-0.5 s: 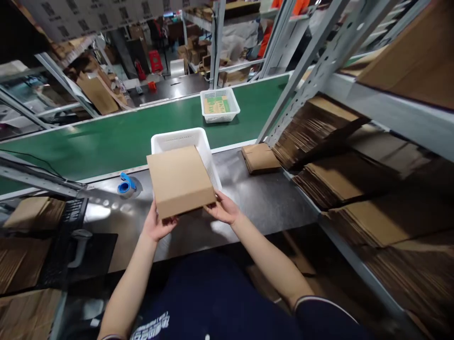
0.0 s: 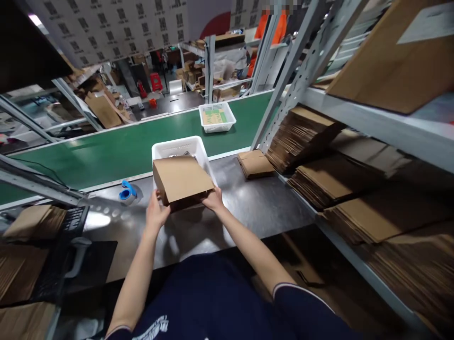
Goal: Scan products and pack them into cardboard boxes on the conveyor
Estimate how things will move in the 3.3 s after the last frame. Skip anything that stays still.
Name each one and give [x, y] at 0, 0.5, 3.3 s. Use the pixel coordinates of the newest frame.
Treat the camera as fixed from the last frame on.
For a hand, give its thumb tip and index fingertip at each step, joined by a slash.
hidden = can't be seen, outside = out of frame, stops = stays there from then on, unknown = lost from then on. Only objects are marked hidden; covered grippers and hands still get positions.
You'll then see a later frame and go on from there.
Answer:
deep brown cardboard box: [183, 181] [173, 162] hidden
left hand: [171, 203]/[157, 190] [148, 158]/[148, 158] [294, 330]/[291, 319]
right hand: [200, 196]/[201, 186] [192, 154]/[194, 154] outside

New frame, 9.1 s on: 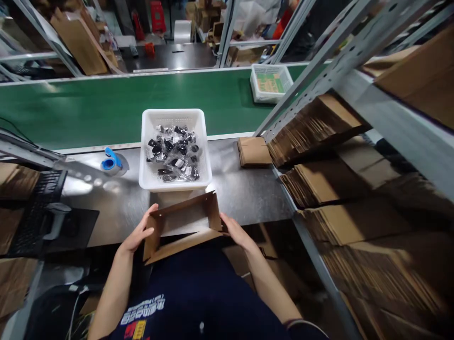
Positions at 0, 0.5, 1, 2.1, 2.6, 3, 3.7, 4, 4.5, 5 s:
long brown cardboard box: [184, 227] [183, 219] [185, 221] [159, 228] [172, 220] [170, 213] [179, 208] stops
bunch of bagged black parts: [173, 153] [173, 153] [173, 153] [173, 153] [173, 153] [173, 153] [177, 152] [178, 147] [177, 208] [177, 150]
left hand: [154, 227]/[154, 205] [170, 211]/[152, 197] [155, 228]/[164, 220] [163, 239]/[163, 216] [134, 216]/[148, 221] [143, 205]/[145, 195] [172, 166]/[167, 137] [176, 156]/[175, 142] [172, 225]/[175, 201] [171, 158]/[163, 133]
right hand: [219, 212]/[210, 218] [198, 219]/[215, 188] [220, 219]/[208, 210] [190, 218]/[191, 225] [122, 253]/[132, 219] [131, 232]/[143, 216] [177, 172]/[190, 140] [176, 155]/[178, 142] [190, 223]/[177, 200] [188, 152]/[192, 127]

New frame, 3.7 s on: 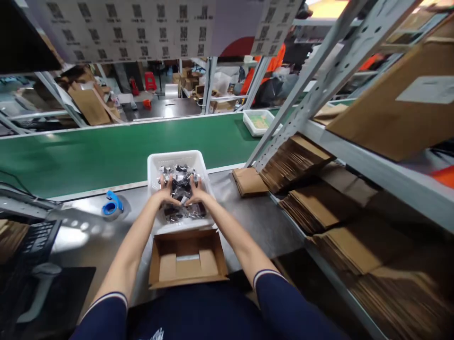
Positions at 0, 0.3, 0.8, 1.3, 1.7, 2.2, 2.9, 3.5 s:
bunch of bagged black parts: [181, 191] [181, 186] [188, 253] [181, 188] [181, 177] [189, 209] [189, 246] [189, 246]
left hand: [178, 205]/[170, 177] [180, 194]/[178, 181] [185, 276]/[184, 244] [176, 197]/[167, 173] [178, 186]/[177, 168] [181, 228]/[188, 211] [177, 217]/[176, 193] [175, 208]/[176, 193]
right hand: [183, 211]/[191, 178] [180, 194]/[181, 181] [204, 270]/[187, 243] [192, 191]/[193, 166] [186, 186]/[181, 168] [201, 223]/[192, 205] [198, 215]/[189, 194] [181, 212]/[178, 193]

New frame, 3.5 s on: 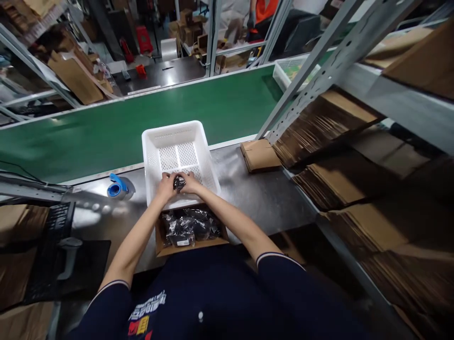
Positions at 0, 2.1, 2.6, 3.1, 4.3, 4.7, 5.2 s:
bunch of bagged black parts: [189, 227] [192, 218] [188, 221] [191, 218] [197, 225] stops
left hand: [176, 190]/[176, 174] [192, 234]/[198, 222] [158, 221]/[166, 217] [157, 215]/[166, 212] [200, 240]/[211, 231] [199, 236]/[210, 230] [193, 236]/[203, 231]

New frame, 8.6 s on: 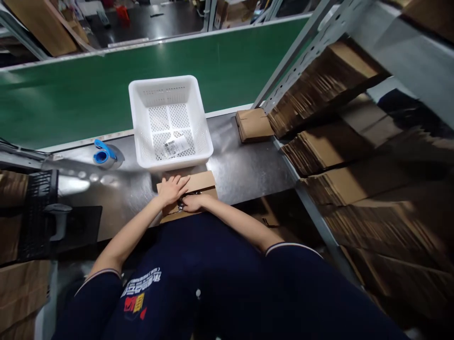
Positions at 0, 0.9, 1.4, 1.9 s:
left hand: [186, 186]/[188, 175] [182, 185]/[185, 177] [172, 196]/[163, 184] [176, 191]/[172, 183]
right hand: [185, 209]/[186, 210] [197, 187]/[210, 169] unknown

